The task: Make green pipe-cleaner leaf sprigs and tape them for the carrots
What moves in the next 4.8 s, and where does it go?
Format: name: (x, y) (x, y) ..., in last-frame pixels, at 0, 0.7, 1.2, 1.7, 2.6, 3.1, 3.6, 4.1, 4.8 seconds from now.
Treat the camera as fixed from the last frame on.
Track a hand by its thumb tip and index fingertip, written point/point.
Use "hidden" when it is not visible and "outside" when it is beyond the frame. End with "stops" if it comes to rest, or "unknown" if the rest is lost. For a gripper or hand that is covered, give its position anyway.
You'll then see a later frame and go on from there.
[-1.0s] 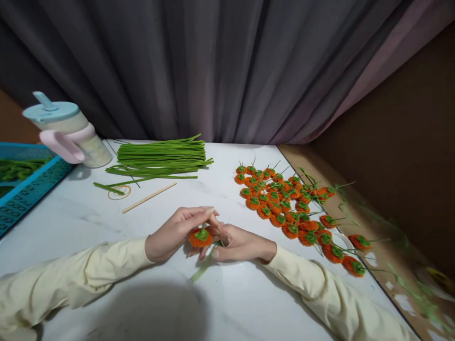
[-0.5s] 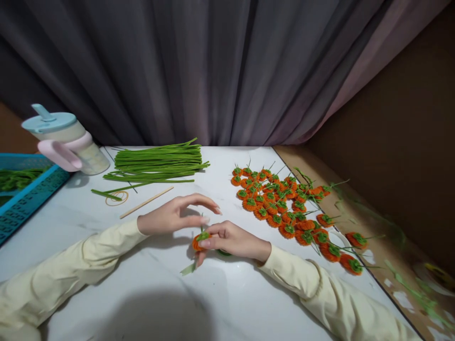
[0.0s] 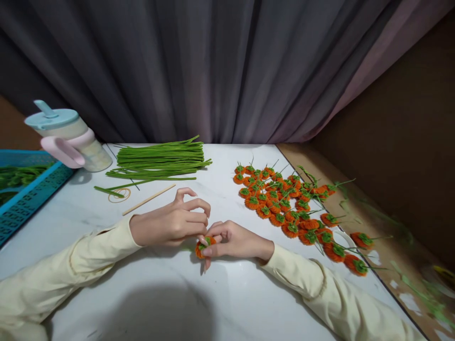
orange pipe-cleaner carrot with green top: (205, 247) (205, 253) (205, 254) (206, 257) (206, 254) (208, 240) (213, 227) (223, 217) (359, 205)
left hand: (206, 231)/(200, 237) (208, 241)/(194, 249) (207, 243)/(188, 259) (211, 241)/(194, 262) (202, 242)/(196, 248) (204, 228)/(192, 233) (205, 216)/(192, 223) (214, 206)/(201, 217) (378, 194)/(338, 199)
right hand: (202, 254)/(200, 256) (200, 263)/(197, 262) (199, 265)/(200, 266) unknown

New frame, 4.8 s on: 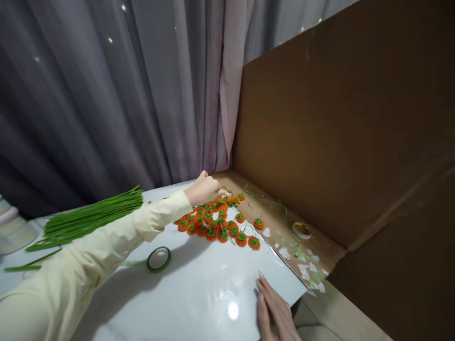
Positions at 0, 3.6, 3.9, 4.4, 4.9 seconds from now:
orange pipe-cleaner carrot with green top: hidden (185, 184) (154, 252) (154, 249) (156, 254)
left hand: (225, 190)/(212, 199) (160, 291)/(172, 310) (156, 243)/(175, 253) (156, 244)/(163, 250) (158, 245)/(171, 249)
right hand: (261, 300)/(257, 288) (193, 178)/(190, 184) (170, 263)/(166, 275) (174, 245)/(164, 242) (167, 252)/(156, 250)

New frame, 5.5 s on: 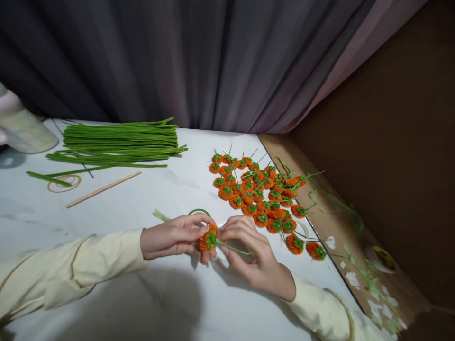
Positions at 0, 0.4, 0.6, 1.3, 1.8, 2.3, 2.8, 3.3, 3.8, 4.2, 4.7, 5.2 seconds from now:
orange pipe-cleaner carrot with green top: (208, 239) (209, 240) (209, 243) (207, 248) (208, 249) (208, 243) (209, 239) (210, 242) (212, 241) (210, 250) (213, 251) (210, 253)
left hand: (212, 229)/(215, 231) (210, 232)/(218, 230) (208, 239)/(217, 233) (211, 234)/(217, 246) (212, 235)/(215, 248) (210, 238)/(216, 235) (209, 239)/(212, 229) (213, 233)/(215, 231) (214, 251)/(215, 236) (210, 256)/(217, 251) (211, 250)/(222, 240) (195, 245)/(212, 259)
right hand: (226, 247)/(220, 244) (224, 251)/(219, 247) (227, 249)/(220, 249) (237, 247)/(222, 248) (232, 256)/(219, 255) (230, 250)/(220, 249) (233, 248)/(221, 249) (234, 261)/(221, 255) (236, 242)/(221, 246) (232, 246)/(217, 251) (233, 265)/(222, 256) (230, 252)/(216, 250)

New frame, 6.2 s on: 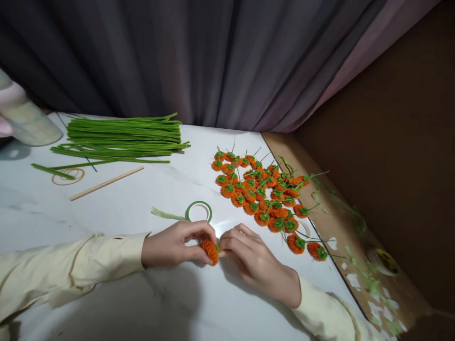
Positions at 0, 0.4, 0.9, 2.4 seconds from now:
orange pipe-cleaner carrot with green top: (210, 252) (211, 264) (210, 257) (214, 266)
left hand: (211, 260)/(214, 247) (209, 252)/(215, 268) (210, 248)/(218, 261) (211, 276)/(222, 284)
right hand: (227, 247)/(220, 255) (230, 257)/(221, 268) (226, 250)/(220, 255) (218, 262)/(224, 273)

